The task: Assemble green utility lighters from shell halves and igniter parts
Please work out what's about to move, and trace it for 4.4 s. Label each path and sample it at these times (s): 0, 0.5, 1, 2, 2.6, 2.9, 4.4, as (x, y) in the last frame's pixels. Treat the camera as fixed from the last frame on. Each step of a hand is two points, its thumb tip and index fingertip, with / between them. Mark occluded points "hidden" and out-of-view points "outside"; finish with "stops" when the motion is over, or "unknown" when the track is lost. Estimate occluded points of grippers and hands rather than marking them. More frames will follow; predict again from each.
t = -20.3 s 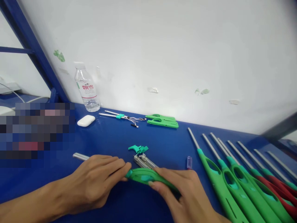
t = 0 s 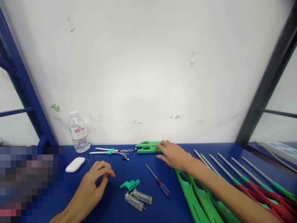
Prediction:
green lighter shell half: (150, 149) (151, 151) (138, 179) (160, 164) hidden hidden outside
green lighter shell half: (150, 152) (151, 153) (138, 184) (147, 220) (144, 204) stops
metal igniter tube with wires: (110, 152) (110, 152) (110, 152) (110, 152) (110, 152) (110, 153) (113, 163)
left hand: (109, 171)/(114, 179) (110, 173)/(113, 181) (124, 184)/(127, 174) outside (113, 169)/(113, 163) (113, 159)/(112, 151) (116, 165)/(120, 160)
right hand: (158, 157)/(157, 151) (158, 156)/(157, 150) (148, 195)/(143, 177) (160, 161)/(157, 160) outside unknown

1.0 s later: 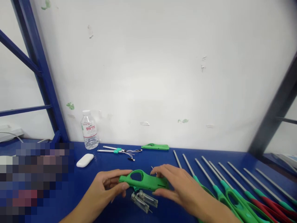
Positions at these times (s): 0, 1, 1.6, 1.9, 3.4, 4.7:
green lighter shell half: (145, 180) (167, 167) hidden hidden outside outside
green lighter shell half: (145, 185) (153, 221) (151, 204) stops
metal igniter tube with wires: (116, 152) (116, 152) (116, 152) (116, 152) (120, 162) outside
left hand: (130, 183)/(133, 173) outside (120, 167)/(119, 162) (119, 158)/(118, 149) (123, 164)/(126, 159) outside/(137, 219)
right hand: (153, 197)/(149, 178) (167, 163)/(163, 162) outside unknown

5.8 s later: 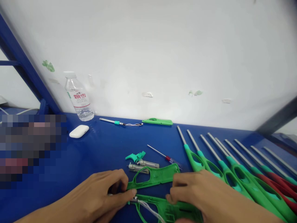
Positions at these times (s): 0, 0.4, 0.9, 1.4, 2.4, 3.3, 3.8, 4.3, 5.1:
green lighter shell half: (163, 208) (163, 209) (164, 210) (165, 210) (165, 210) (164, 210) (164, 208) (160, 201) (159, 199)
metal igniter tube with wires: (131, 199) (130, 200) (131, 201) (131, 200) (129, 198) (124, 194) (124, 195) (124, 199) (127, 197)
left hand: (113, 197)/(135, 202) (113, 199)/(134, 204) (114, 202)/(134, 207) (115, 200)/(135, 205) (110, 198)/(134, 205) (103, 206)/(139, 197) (109, 206)/(138, 199) (115, 196)/(137, 192) (115, 193)/(141, 192)
right hand: outside/(171, 213) outside/(170, 210) outside/(172, 215) outside/(170, 213) outside/(172, 215) (175, 222)/(177, 215) (169, 220)/(168, 200) outside (166, 205)/(172, 210)

